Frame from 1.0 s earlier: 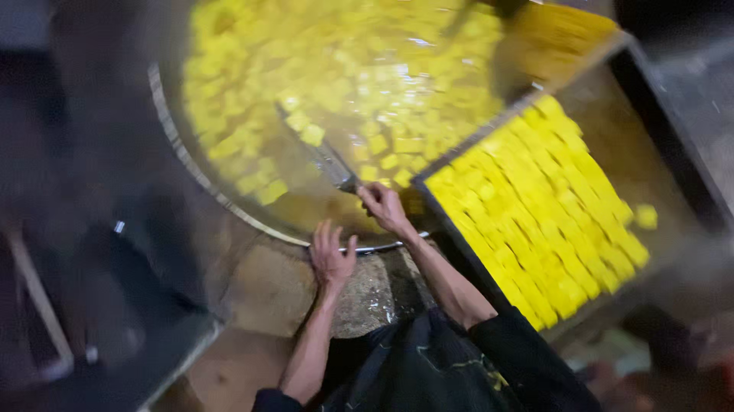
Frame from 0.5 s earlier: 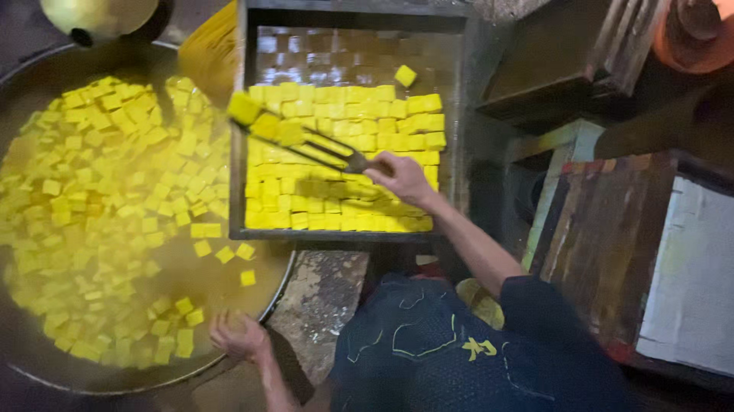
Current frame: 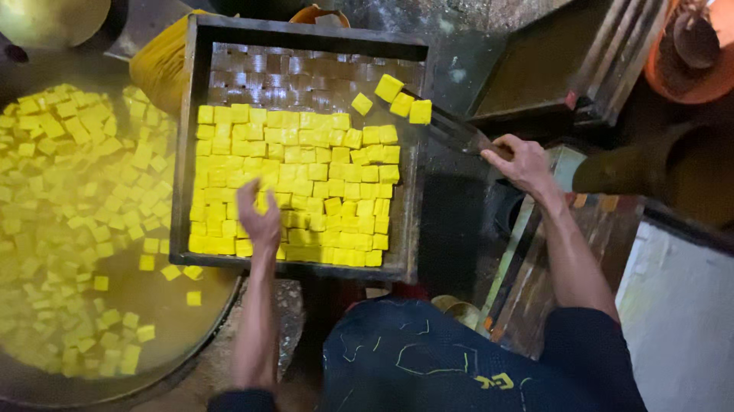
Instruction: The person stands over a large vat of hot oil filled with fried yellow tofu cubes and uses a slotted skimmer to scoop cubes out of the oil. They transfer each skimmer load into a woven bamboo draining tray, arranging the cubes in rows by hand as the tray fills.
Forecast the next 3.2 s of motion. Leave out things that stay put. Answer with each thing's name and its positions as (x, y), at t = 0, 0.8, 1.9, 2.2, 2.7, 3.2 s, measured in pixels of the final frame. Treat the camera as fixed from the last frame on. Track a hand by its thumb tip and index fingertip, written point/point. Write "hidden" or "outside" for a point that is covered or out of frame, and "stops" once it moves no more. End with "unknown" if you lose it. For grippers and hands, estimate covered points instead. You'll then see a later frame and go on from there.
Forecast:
slotted metal skimmer: (452, 129) (429, 98) (478, 156) (438, 117) (194, 251) (208, 265)
bunch of three yellow tofu cubes: (403, 103) (371, 119) hidden hidden hidden hidden
left hand: (269, 191)/(258, 180) (346, 105)/(349, 95) (406, 84)/(410, 74) (298, 157)/(296, 156) (192, 316)/(180, 316) (232, 296)/(213, 304)
right hand: (483, 153)/(495, 144) (468, 126)/(477, 117) (506, 207)/(513, 203) (465, 164)/(469, 163) (243, 242)/(255, 235) (225, 269)/(243, 262)

